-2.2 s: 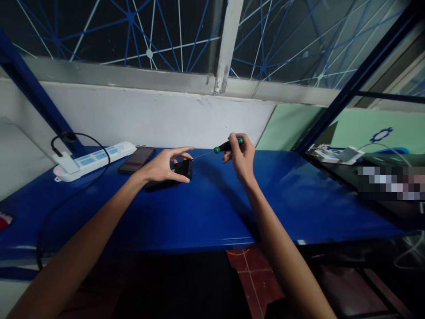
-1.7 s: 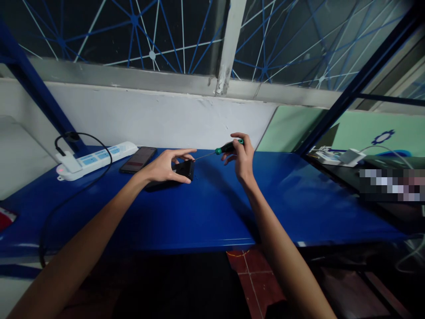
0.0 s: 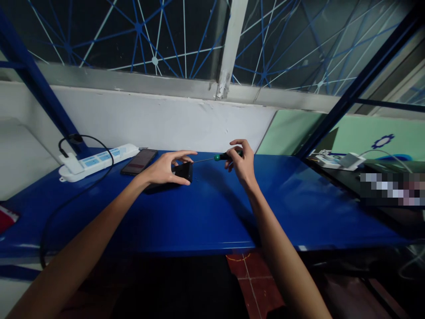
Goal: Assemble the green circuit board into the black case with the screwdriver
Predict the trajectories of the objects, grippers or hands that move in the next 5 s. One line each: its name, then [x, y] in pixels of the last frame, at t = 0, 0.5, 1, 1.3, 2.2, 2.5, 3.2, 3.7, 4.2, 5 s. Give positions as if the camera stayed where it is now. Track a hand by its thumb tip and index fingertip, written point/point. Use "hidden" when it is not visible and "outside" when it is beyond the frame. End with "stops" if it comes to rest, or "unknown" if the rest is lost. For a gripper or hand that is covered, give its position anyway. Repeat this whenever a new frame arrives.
black rectangular case: [172, 177] [172, 177] [172, 178] [172, 179] [171, 180] [171, 179] [169, 179] [168, 182] [169, 186] [169, 187]
left hand: [190, 182]/[197, 154] [190, 183]/[197, 154] [190, 184]/[197, 156] [189, 183]/[197, 156] [189, 186]/[198, 159] [189, 185]/[198, 158] [189, 186]/[197, 158] [187, 190]/[198, 163] [187, 199]/[202, 174] [195, 175]/[193, 176]
right hand: [228, 150]/[231, 145] [229, 145]/[230, 145] [229, 144]/[229, 148] [229, 144]/[230, 152] [227, 146]/[228, 153] [224, 148]/[229, 153] [227, 148]/[225, 153] [232, 144]/[234, 154] [222, 151]/[224, 160] [226, 145]/[228, 156]

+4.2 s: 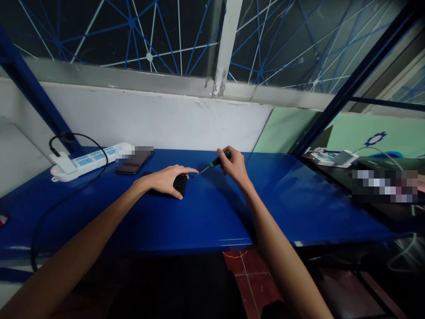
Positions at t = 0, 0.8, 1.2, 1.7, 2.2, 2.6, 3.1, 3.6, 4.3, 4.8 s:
green and black screwdriver: [216, 162] [215, 158] [215, 157] [215, 157] [214, 157] [216, 156] [220, 153] [213, 157] stops
black rectangular case: [165, 184] [164, 186] [164, 186] [164, 186] [164, 186] [164, 185] [162, 176] stops
left hand: [183, 197]/[199, 172] [191, 173]/[189, 174] [191, 171]/[187, 172] [190, 171]/[185, 172] [190, 170]/[183, 171] [181, 187]/[187, 167] [174, 185]/[183, 166] [175, 179]/[179, 159] stops
right hand: [218, 149]/[221, 158] [222, 143]/[224, 154] [223, 142]/[224, 153] [223, 142]/[224, 153] [222, 142]/[223, 153] [224, 141]/[225, 152] [231, 137]/[230, 149] [223, 140]/[224, 151] [221, 146]/[223, 147] [221, 144]/[224, 145]

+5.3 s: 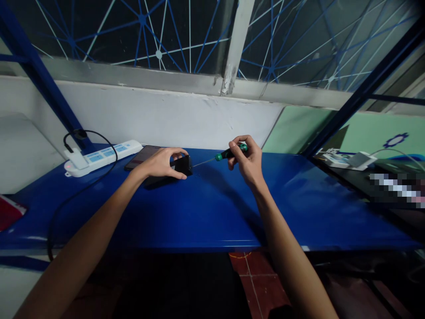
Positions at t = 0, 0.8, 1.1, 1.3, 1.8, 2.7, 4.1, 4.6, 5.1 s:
right hand: [231, 143]/[234, 147] [230, 147]/[233, 148] [230, 147]/[233, 153] [229, 147]/[235, 151] [229, 148]/[234, 155] [226, 150]/[231, 151] [223, 153]/[228, 152] [221, 154]/[228, 154] [228, 151]/[231, 157]

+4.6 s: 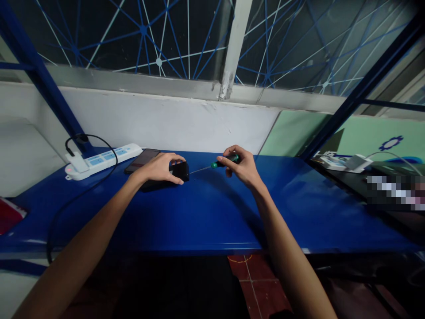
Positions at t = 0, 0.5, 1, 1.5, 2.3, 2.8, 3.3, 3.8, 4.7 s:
green and black screwdriver: [218, 164] [222, 164] [218, 167] [223, 161] [221, 161] [221, 161] [223, 160] [225, 159] [237, 154]
black rectangular case: [168, 176] [165, 181] [167, 193] [171, 192] [171, 192] [171, 192] [171, 192] [178, 194] [186, 179]
left hand: [182, 182]/[185, 163] [184, 185]/[183, 165] [186, 175]/[176, 161] [193, 172]/[192, 165] [193, 170]/[193, 172] [193, 170]/[193, 172] [163, 180]/[186, 174] [165, 201]/[180, 182] [202, 186]/[200, 165]
right hand: [218, 157]/[225, 157] [226, 154]/[229, 160] [220, 157]/[224, 162] [228, 149]/[229, 155] [226, 149]/[228, 156] [226, 150]/[229, 158] [229, 147]/[230, 153] [231, 147]/[234, 156] [246, 142]/[248, 153]

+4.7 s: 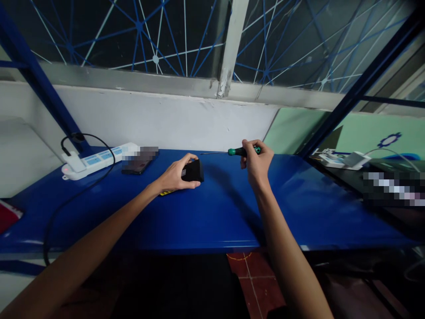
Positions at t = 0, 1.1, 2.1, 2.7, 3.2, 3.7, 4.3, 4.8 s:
green and black screwdriver: [236, 152] [234, 155] [223, 160] [221, 169] [220, 168] [218, 168] stops
black rectangular case: [184, 177] [184, 177] [175, 180] [174, 182] [173, 182] [172, 179] stops
left hand: [200, 185]/[199, 163] [205, 185]/[201, 164] [193, 189]/[194, 169] [193, 194]/[193, 174] [192, 194]/[193, 173] [190, 191]/[189, 170] stops
right hand: [245, 140]/[247, 151] [246, 144]/[245, 150] [228, 148]/[233, 159] [224, 156]/[231, 169] [223, 157]/[230, 169] [220, 159]/[230, 171] [218, 164]/[225, 167] [218, 162]/[225, 164]

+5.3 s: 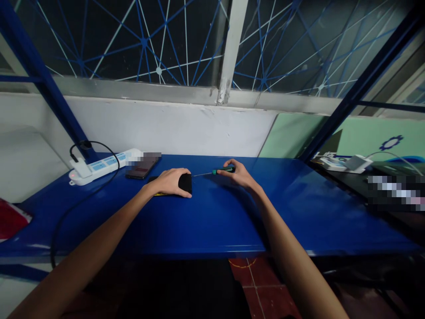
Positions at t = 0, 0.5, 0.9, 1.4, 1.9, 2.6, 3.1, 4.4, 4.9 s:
left hand: [191, 196]/[191, 175] [191, 196]/[191, 175] [191, 196]/[191, 175] [191, 196]/[191, 175] [191, 196]/[191, 175] [191, 196]/[191, 175] [191, 196]/[191, 175] [197, 182]/[195, 180] [195, 178]/[195, 180]

